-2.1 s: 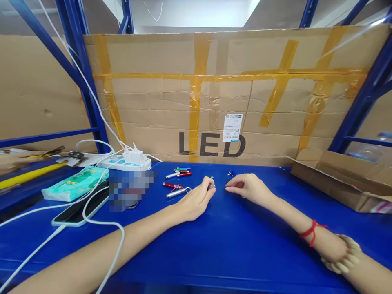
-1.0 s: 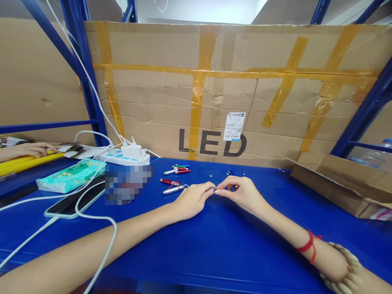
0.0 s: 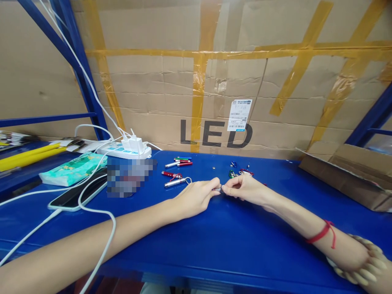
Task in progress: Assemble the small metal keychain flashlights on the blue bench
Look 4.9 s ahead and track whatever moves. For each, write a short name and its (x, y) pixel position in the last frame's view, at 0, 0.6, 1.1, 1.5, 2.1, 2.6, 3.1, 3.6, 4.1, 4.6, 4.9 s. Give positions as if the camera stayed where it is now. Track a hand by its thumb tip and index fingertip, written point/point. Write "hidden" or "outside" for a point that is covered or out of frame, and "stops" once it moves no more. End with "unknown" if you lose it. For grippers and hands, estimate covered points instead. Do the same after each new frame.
purple metal flashlight body: (217, 189) (214, 180) (216, 182) (219, 189) (216, 188) (215, 185) (216, 185) (218, 191) stops
small metal flashlight end cap: (222, 189) (220, 178) (221, 183) (223, 190) (220, 188) (219, 185) (220, 185) (222, 192) stops
left hand: (216, 191)/(214, 193) (215, 181)/(220, 179) (218, 183)/(222, 186) (217, 190)/(218, 196) (215, 190)/(216, 194) (217, 187)/(219, 188) (217, 186)/(221, 189) (220, 192)/(220, 199) (219, 193)/(217, 199) stops
right hand: (218, 191)/(226, 199) (219, 177)/(221, 181) (222, 183)/(222, 183) (220, 185)/(224, 189) (219, 187)/(221, 188) (219, 183)/(223, 188) (221, 186)/(223, 184) (223, 190)/(224, 192) (223, 190)/(223, 192) (218, 192)/(222, 196) (217, 193)/(223, 197)

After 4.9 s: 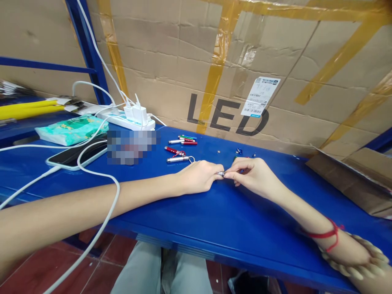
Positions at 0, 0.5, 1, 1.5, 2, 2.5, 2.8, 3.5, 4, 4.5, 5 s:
purple metal flashlight body: (220, 174) (222, 172) (221, 167) (220, 171) (219, 173) (219, 171) (219, 171) (217, 167) (214, 166) (222, 162) (221, 164)
small metal flashlight end cap: (224, 174) (225, 173) (225, 169) (226, 173) (224, 175) (223, 172) (224, 172) (224, 167) (225, 165) (227, 159) (226, 163)
left hand: (219, 175)/(216, 180) (221, 174)/(219, 177) (222, 170)/(228, 170) (222, 175)/(225, 178) (220, 175)/(222, 181) (218, 173)/(221, 178) (219, 172)/(223, 174) (220, 170)/(224, 167) (222, 169)/(222, 171) (224, 163)/(224, 168) (223, 166)/(227, 167)
right hand: (221, 174)/(226, 179) (222, 171)/(230, 180) (226, 171)/(229, 168) (226, 172)/(228, 172) (226, 173)/(225, 175) (222, 172)/(225, 177) (222, 172)/(226, 178) (223, 167)/(225, 171) (225, 165)/(227, 167) (231, 158)/(226, 157) (227, 164)/(225, 163)

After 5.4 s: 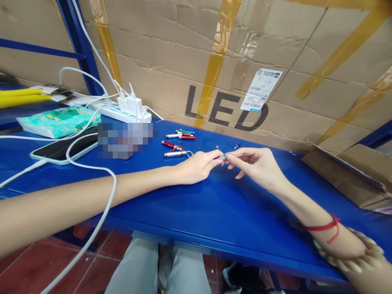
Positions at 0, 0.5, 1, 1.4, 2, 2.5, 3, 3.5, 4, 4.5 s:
small metal flashlight end cap: (224, 158) (224, 155) (222, 157) (222, 160) (223, 166) (223, 162) (223, 159) (224, 156) (223, 159) (223, 161)
right hand: (225, 158)/(223, 160) (222, 156)/(225, 162) (222, 153)/(223, 163) (225, 160)/(226, 159) (223, 165)/(224, 166) (221, 159)/(226, 167) (221, 156)/(224, 165) (226, 155)/(226, 155) (226, 162)/(225, 158) (226, 162)/(225, 161)

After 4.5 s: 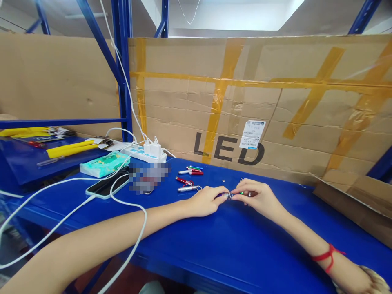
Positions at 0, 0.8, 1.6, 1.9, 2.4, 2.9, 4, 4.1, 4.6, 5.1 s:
left hand: (227, 196)/(231, 198) (227, 198)/(231, 200) (227, 198)/(231, 200) (227, 198)/(231, 200) (227, 197)/(231, 200) (228, 198)/(232, 199) (222, 197)/(223, 197) (222, 197)/(224, 198) (222, 199)/(224, 200) (221, 195)/(223, 195)
right hand: (232, 196)/(232, 196) (231, 198)/(232, 198) (232, 198)/(233, 198) (232, 198)/(233, 198) (232, 197)/(233, 197) (232, 197)/(234, 198) (228, 196)/(233, 200) (228, 196)/(233, 200) (227, 201)/(234, 205) (226, 195)/(228, 199)

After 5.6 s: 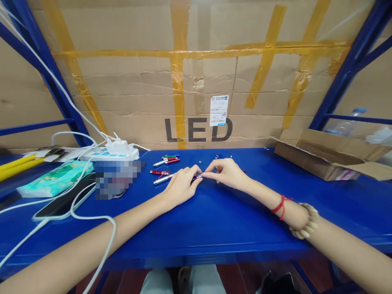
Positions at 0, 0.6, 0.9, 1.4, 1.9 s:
purple metal flashlight body: (195, 177) (203, 180) (203, 182) (199, 176) (199, 172)
small metal flashlight end cap: (201, 176) (211, 172) (212, 171) (214, 166) hidden
left hand: (200, 178)/(201, 176) (203, 182)/(207, 181) (205, 184)/(208, 184) (201, 177)/(201, 176) (201, 174)/(201, 173)
right hand: (201, 175)/(205, 176) (212, 171)/(216, 172) (214, 171)/(215, 171) (216, 166)/(217, 166) (227, 160)/(229, 165)

